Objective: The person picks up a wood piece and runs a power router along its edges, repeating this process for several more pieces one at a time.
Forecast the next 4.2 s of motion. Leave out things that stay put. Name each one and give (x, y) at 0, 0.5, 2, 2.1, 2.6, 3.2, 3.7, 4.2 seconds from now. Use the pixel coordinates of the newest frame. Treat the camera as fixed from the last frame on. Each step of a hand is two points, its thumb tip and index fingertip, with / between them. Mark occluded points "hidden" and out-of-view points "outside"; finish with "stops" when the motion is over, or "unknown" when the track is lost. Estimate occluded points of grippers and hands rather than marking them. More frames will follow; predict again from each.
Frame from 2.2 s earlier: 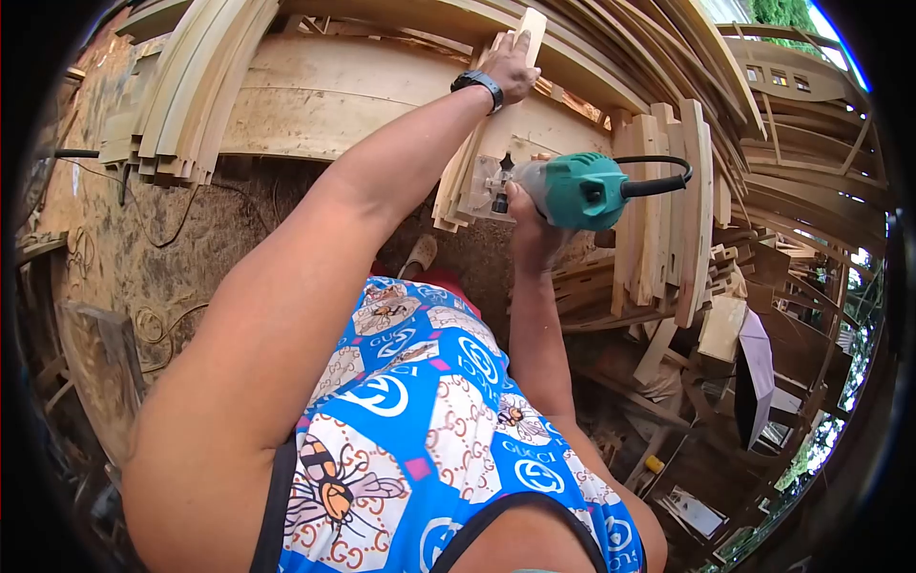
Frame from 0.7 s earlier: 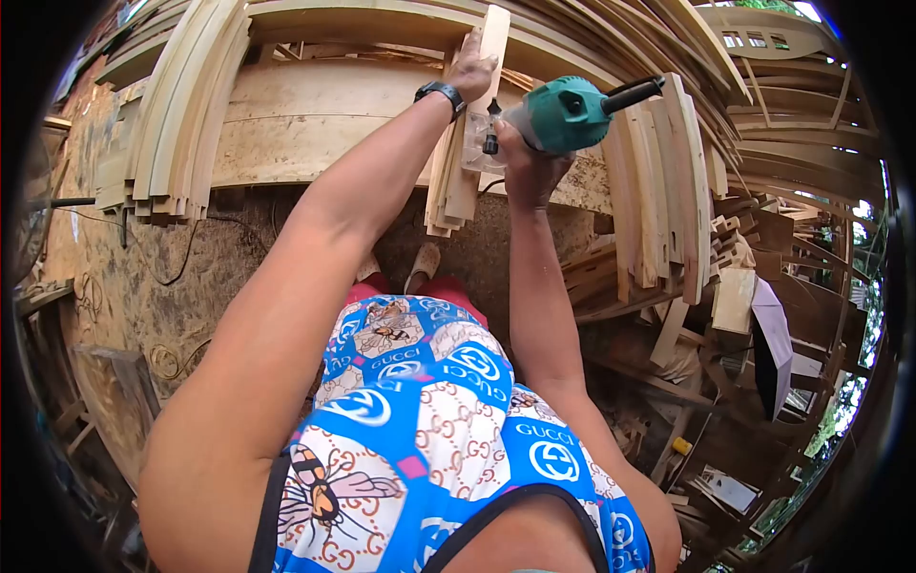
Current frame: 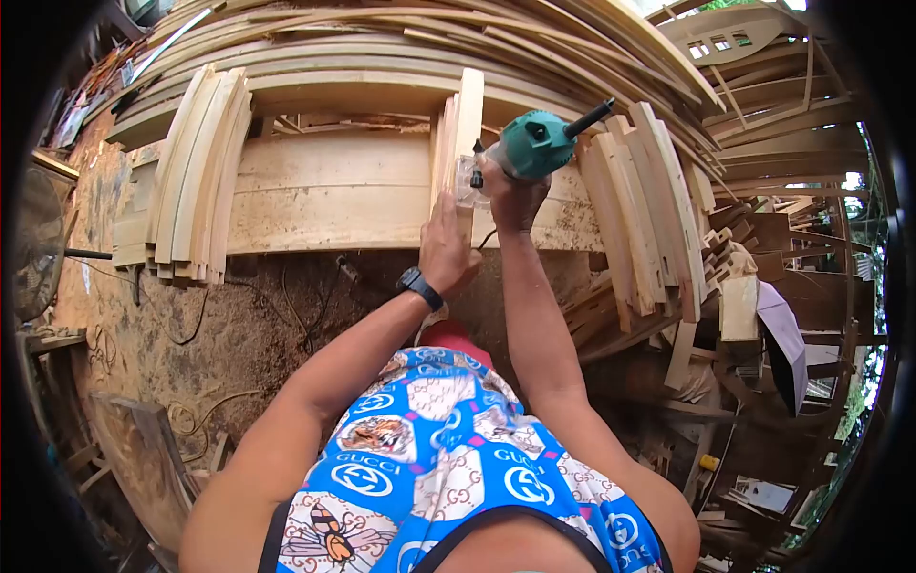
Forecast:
teal power router: (525, 150) (525, 104) (628, 129) (643, 146) (643, 218) (553, 268) (538, 262) (541, 239)
pale wooden slat: (465, 155) (467, 152) (462, 154) (463, 147) (469, 170) (467, 182) (471, 178) (470, 172)
left hand: (473, 245)/(446, 186) (468, 250)/(447, 186) (468, 166)/(450, 142) (454, 158)/(459, 134) (474, 162)/(482, 165) (482, 157)/(487, 127) (482, 153)/(487, 126) (478, 151)/(485, 127)
right hand: (484, 153)/(502, 142) (488, 108)/(508, 99) (598, 124)/(611, 117) (615, 141)/(627, 134) (611, 218)/(630, 199) (506, 280)/(529, 245) (489, 271)/(513, 235) (492, 241)/(513, 216)

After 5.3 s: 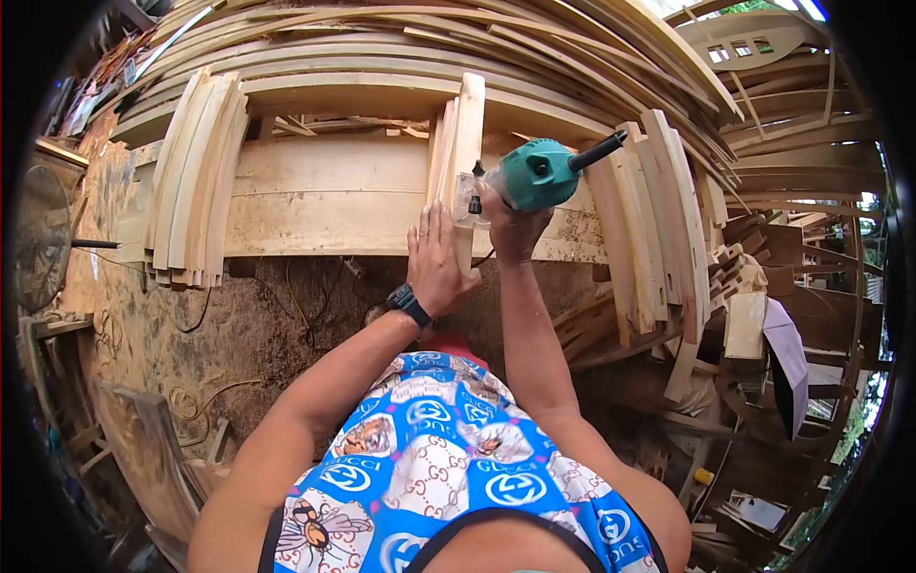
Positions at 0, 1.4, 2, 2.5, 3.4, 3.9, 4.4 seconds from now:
teal power router: (527, 178) (533, 41) (627, 126) (605, 207) (523, 276) (517, 283) (514, 275)
pale wooden slat: (467, 169) (454, 171) (461, 166) (337, 192) (324, 203) stops
pale wooden slat: (494, 192) (494, 192) (494, 192) (494, 192) (456, 215) (447, 214) (439, 210)
left hand: (472, 266)/(444, 202) (470, 266)/(446, 204) (460, 238)/(446, 199) (354, 236)/(331, 229) (478, 172)/(461, 117) (476, 159)/(450, 115) (475, 161)/(449, 118)
right hand: (479, 183)/(507, 167) (503, 42)/(527, 33) (592, 114)/(614, 109) (571, 208)/(590, 189) (475, 288)/(507, 255) (468, 290)/(496, 257) (466, 278)/(492, 247)

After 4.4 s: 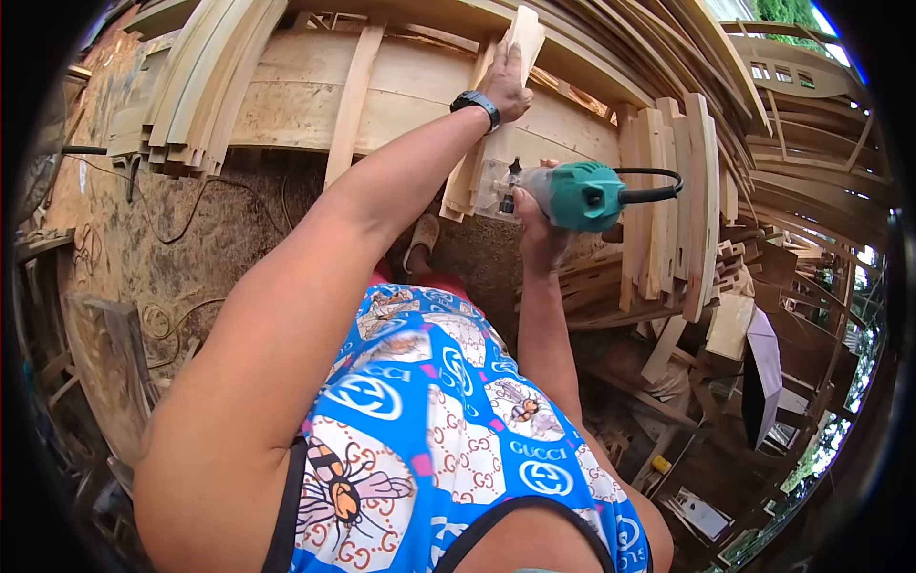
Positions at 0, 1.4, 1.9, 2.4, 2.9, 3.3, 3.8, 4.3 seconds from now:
teal power router: (568, 195) (578, 129) (585, 94) (589, 51) (591, 6) outside (673, 59) (688, 173)
pale wooden slat: (502, 112) (518, 94) (518, 93) (521, 86) (525, 78) (527, 78) stops
left hand: (529, 86)/(511, 39) (500, 81)/(496, 70) (506, 193)/(487, 122) (501, 189)/(489, 122) (500, 189)/(488, 122) (500, 188)/(489, 121) (519, 109)/(500, 77) (522, 80)/(529, 83)
right hand: (518, 187)/(549, 163) (535, 120)/(559, 112) (540, 88)/(560, 83) (547, 43)/(570, 40) outside outside (638, 46)/(656, 52) (648, 159)/(678, 147)

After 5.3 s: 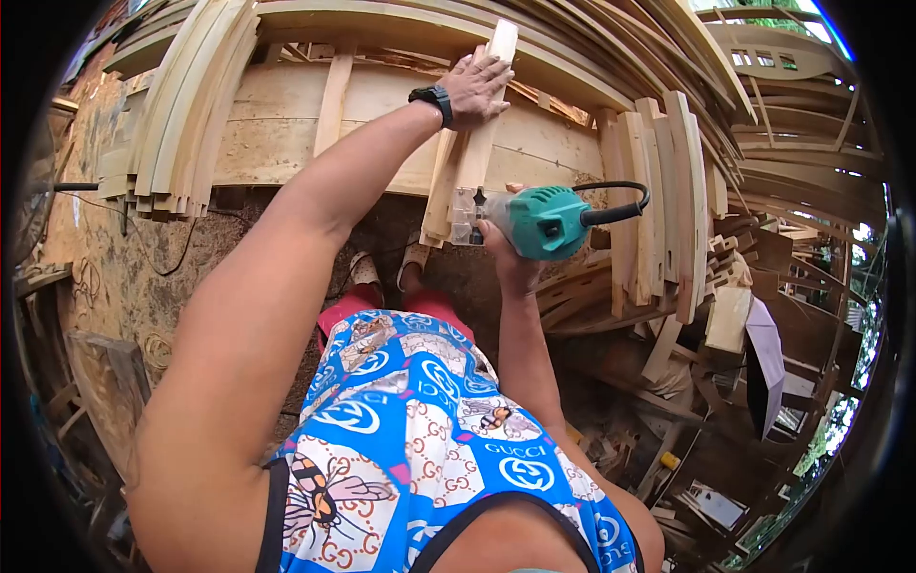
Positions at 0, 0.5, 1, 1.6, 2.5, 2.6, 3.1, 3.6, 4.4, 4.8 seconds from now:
teal power router: (534, 221) (543, 196) (552, 147) (548, 148) (571, 65) (573, 50) (582, 15) (655, 88) (666, 180) (578, 195)
pale wooden slat: (481, 126) (485, 119) (482, 123) (485, 115) (488, 113) (488, 113) (488, 113) (494, 106) (491, 111) (488, 121)
left hand: (503, 100)/(506, 67) (500, 99)/(507, 67) (499, 88)/(507, 66) (480, 214)/(454, 149) (466, 218)/(455, 149) (465, 218)/(456, 150) (466, 213)/(457, 150) (496, 146)/(484, 84) (500, 108)/(490, 86) (482, 104)/(485, 82)
right hand: (481, 219)/(511, 191) (488, 195)/(520, 166) (502, 143)/(527, 131) (494, 148)/(524, 133) (524, 61)/(545, 55) (532, 46)/(552, 42) (548, 5)/(566, 7) (623, 78)/(639, 75) (634, 168)/(649, 164) (535, 195)/(560, 179)

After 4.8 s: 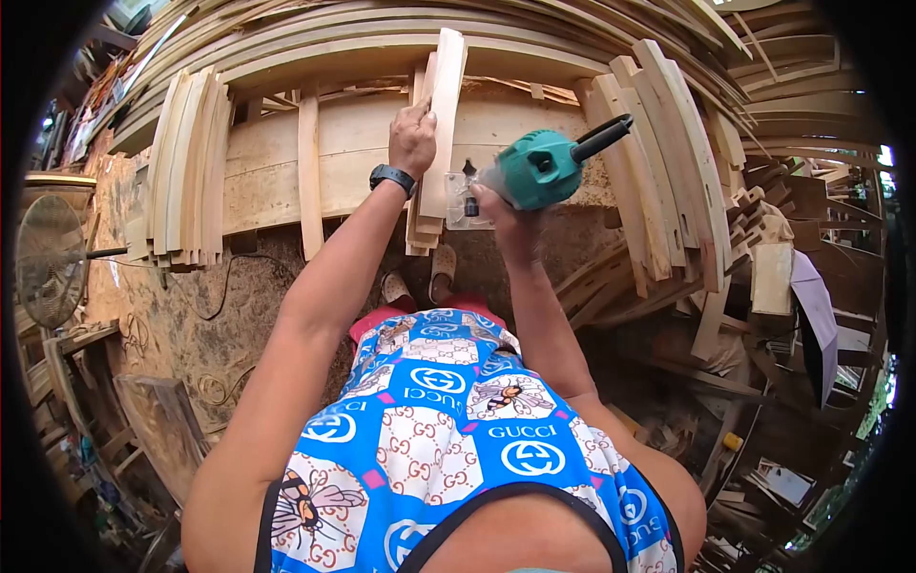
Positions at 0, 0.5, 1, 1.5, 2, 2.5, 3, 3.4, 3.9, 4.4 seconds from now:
teal power router: (527, 173) (501, 200) (480, 205) (474, 189) (470, 194) (467, 173) (467, 134) (467, 83) (470, 16) outside
pale wooden slat: (442, 123) (428, 129) (430, 130) (427, 125) (427, 130) (426, 126) (425, 115) (423, 116) (423, 115) (430, 109)
left hand: (430, 110)/(430, 88) (418, 117)/(420, 97) (413, 115)/(415, 94) (409, 121)/(415, 94) (411, 122)/(419, 97) (406, 137)/(415, 112) (442, 211)/(399, 167) (436, 211)/(395, 167) (433, 210)/(399, 164) (436, 210)/(404, 165)
right hand: (479, 184)/(504, 161) (453, 210)/(477, 183) (431, 220)/(453, 185) (420, 202)/(445, 172) (417, 210)/(444, 175) (415, 189)/(438, 164) (421, 148)/(441, 131) (424, 97)/(442, 79) (432, 31)/(451, 17) outside

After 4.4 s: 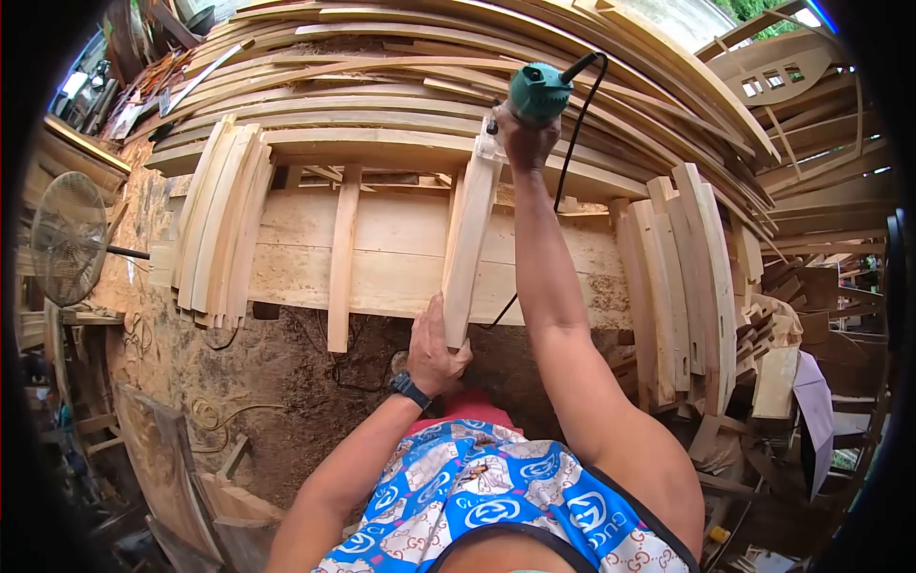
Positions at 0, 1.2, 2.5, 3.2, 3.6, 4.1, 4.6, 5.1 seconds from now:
teal power router: (532, 97) (678, 291) (516, 375) (514, 380) (517, 363) (510, 384) (517, 339) (515, 296)
pale wooden slat: (471, 236) (449, 245) (473, 265) (478, 258) (479, 261) (478, 262) (476, 259) (464, 265)
left hand: (463, 338)/(439, 292) (452, 225)/(465, 220) (497, 236)/(500, 212) (495, 231)/(493, 199) (496, 230)/(493, 197) (495, 229)/(492, 196) (492, 228)/(492, 197) (450, 311)/(448, 271)
right hand: (498, 103)/(522, 90) (641, 284)/(660, 280) (467, 375)/(495, 347) (466, 379)/(499, 347) (469, 362)/(497, 331) (466, 378)/(495, 348) (469, 344)/(499, 312) (464, 300)/(491, 282)

